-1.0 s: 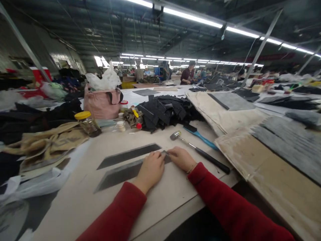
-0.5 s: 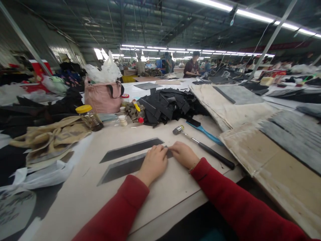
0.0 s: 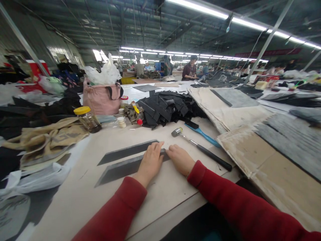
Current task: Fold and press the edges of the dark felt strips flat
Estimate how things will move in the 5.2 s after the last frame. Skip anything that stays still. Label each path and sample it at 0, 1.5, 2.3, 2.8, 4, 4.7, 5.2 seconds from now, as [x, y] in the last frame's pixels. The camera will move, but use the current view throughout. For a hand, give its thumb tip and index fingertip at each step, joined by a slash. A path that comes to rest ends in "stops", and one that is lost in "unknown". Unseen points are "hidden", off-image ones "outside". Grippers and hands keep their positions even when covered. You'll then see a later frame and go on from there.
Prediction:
dark felt strip with grey backing: [133, 166] [134, 166] [136, 165] [141, 163] [139, 166] [138, 167] [135, 168]
left hand: [162, 155]/[164, 143] [166, 157]/[172, 154] [165, 157]/[168, 154] [165, 159]/[164, 148] [160, 155]/[163, 153] [158, 154]/[161, 156] [158, 155]/[163, 157]
right hand: [170, 155]/[168, 155] [177, 160]/[174, 160] [176, 153]/[172, 155] [164, 150]/[168, 154] [167, 151]/[165, 153] [167, 153]/[165, 154] [166, 157]/[167, 157]

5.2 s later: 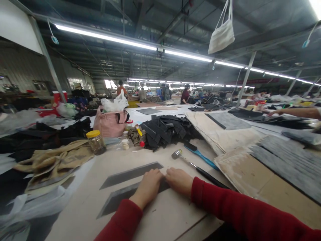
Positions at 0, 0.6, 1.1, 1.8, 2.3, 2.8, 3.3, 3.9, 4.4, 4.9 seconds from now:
dark felt strip with grey backing: [136, 193] [145, 187] [148, 188] [152, 188] [151, 188] [150, 189] [149, 191] [149, 189] [148, 191] [147, 192]
left hand: [159, 178]/[164, 180] [158, 178]/[164, 176] [157, 179]/[163, 180] [151, 180]/[156, 182] [147, 182]/[153, 182] [144, 185]/[148, 187] [139, 184]/[146, 184] [136, 188]/[142, 191] [126, 192]/[134, 187] [125, 194]/[133, 190]
right hand: [167, 181]/[168, 181] [170, 179]/[166, 176] [170, 182]/[167, 182] [163, 181]/[160, 183] [158, 183]/[159, 183] [156, 186]/[152, 188] [151, 187]/[152, 186] [144, 190]/[145, 190] [144, 189]/[138, 187] [137, 193]/[138, 195]

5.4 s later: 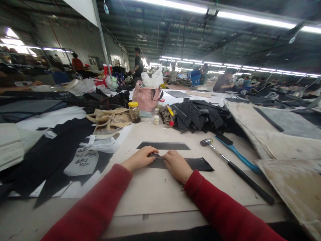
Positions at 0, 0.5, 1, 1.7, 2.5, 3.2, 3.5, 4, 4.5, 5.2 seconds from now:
dark felt strip with grey backing: [176, 163] [169, 190] [171, 193] [171, 196] [171, 196] [172, 199] [172, 200] [185, 167] [187, 168] [184, 168]
left hand: [154, 158]/[159, 153] [155, 160]/[160, 149] [156, 156]/[160, 155] [153, 157]/[158, 161] [161, 160]/[165, 158] [161, 160]/[165, 163] [165, 161]/[166, 160] [162, 161]/[162, 160] [161, 157]/[162, 160] [159, 161]/[162, 164]
right hand: [164, 160]/[163, 160] [167, 165]/[170, 166] [164, 160]/[162, 156] [167, 161]/[163, 162] [173, 155]/[170, 154] [172, 161]/[169, 163] [171, 162]/[170, 162] [172, 160]/[169, 161] [172, 161]/[166, 159] [170, 163]/[166, 163]

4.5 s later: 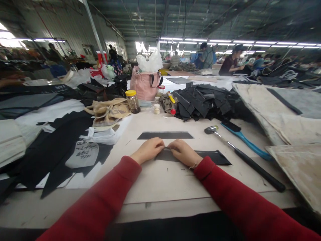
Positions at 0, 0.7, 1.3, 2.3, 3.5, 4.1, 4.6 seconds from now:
dark felt strip with grey backing: [190, 157] [187, 157] [185, 156] stops
metal mallet with black handle: [238, 153] [238, 153] [238, 153] [238, 153] [218, 171] [247, 176] [245, 167]
left hand: [162, 147]/[163, 149] [160, 151]/[164, 153] [164, 151]/[164, 149] [162, 150]/[165, 149] [161, 154]/[164, 147] stops
right hand: [174, 150]/[168, 149] [172, 152]/[168, 152] [172, 153]/[168, 152] [237, 153]/[228, 143] [214, 167]/[206, 154] [246, 175]/[236, 159] [242, 167]/[233, 156]

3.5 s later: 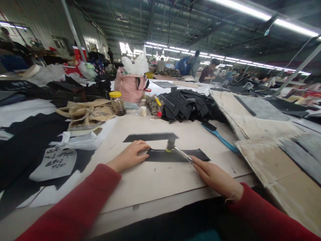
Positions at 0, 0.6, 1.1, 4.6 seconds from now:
dark felt strip with grey backing: [170, 156] [169, 155] [169, 155] [142, 119]
metal mallet with black handle: [198, 165] [220, 167] [219, 159] [210, 149]
right hand: [195, 161]/[188, 151] [219, 165]/[212, 154] [216, 160]/[210, 151] [194, 108]/[185, 103]

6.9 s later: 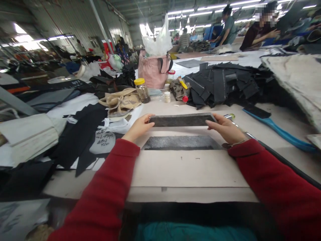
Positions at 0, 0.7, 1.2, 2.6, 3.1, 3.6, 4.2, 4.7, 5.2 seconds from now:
narrow dark felt strip: [181, 120] [177, 144] [177, 146] [181, 144] [180, 144] [185, 143] [182, 143] [179, 145] [177, 145]
left hand: [155, 124]/[156, 116] [148, 144]/[151, 135] [149, 145]/[152, 136] [151, 144]/[154, 140] [151, 142]/[154, 143] [178, 143]/[182, 143] [212, 147]/[216, 146] [210, 144]/[214, 142] [209, 144]/[212, 141]
right hand: [206, 123]/[203, 117] [210, 139]/[214, 141] [209, 142]/[212, 143] [213, 142]/[212, 138] [213, 143]/[206, 141] [203, 152]/[196, 145] [226, 142]/[218, 140] [220, 143]/[216, 141] [220, 145]/[213, 141]

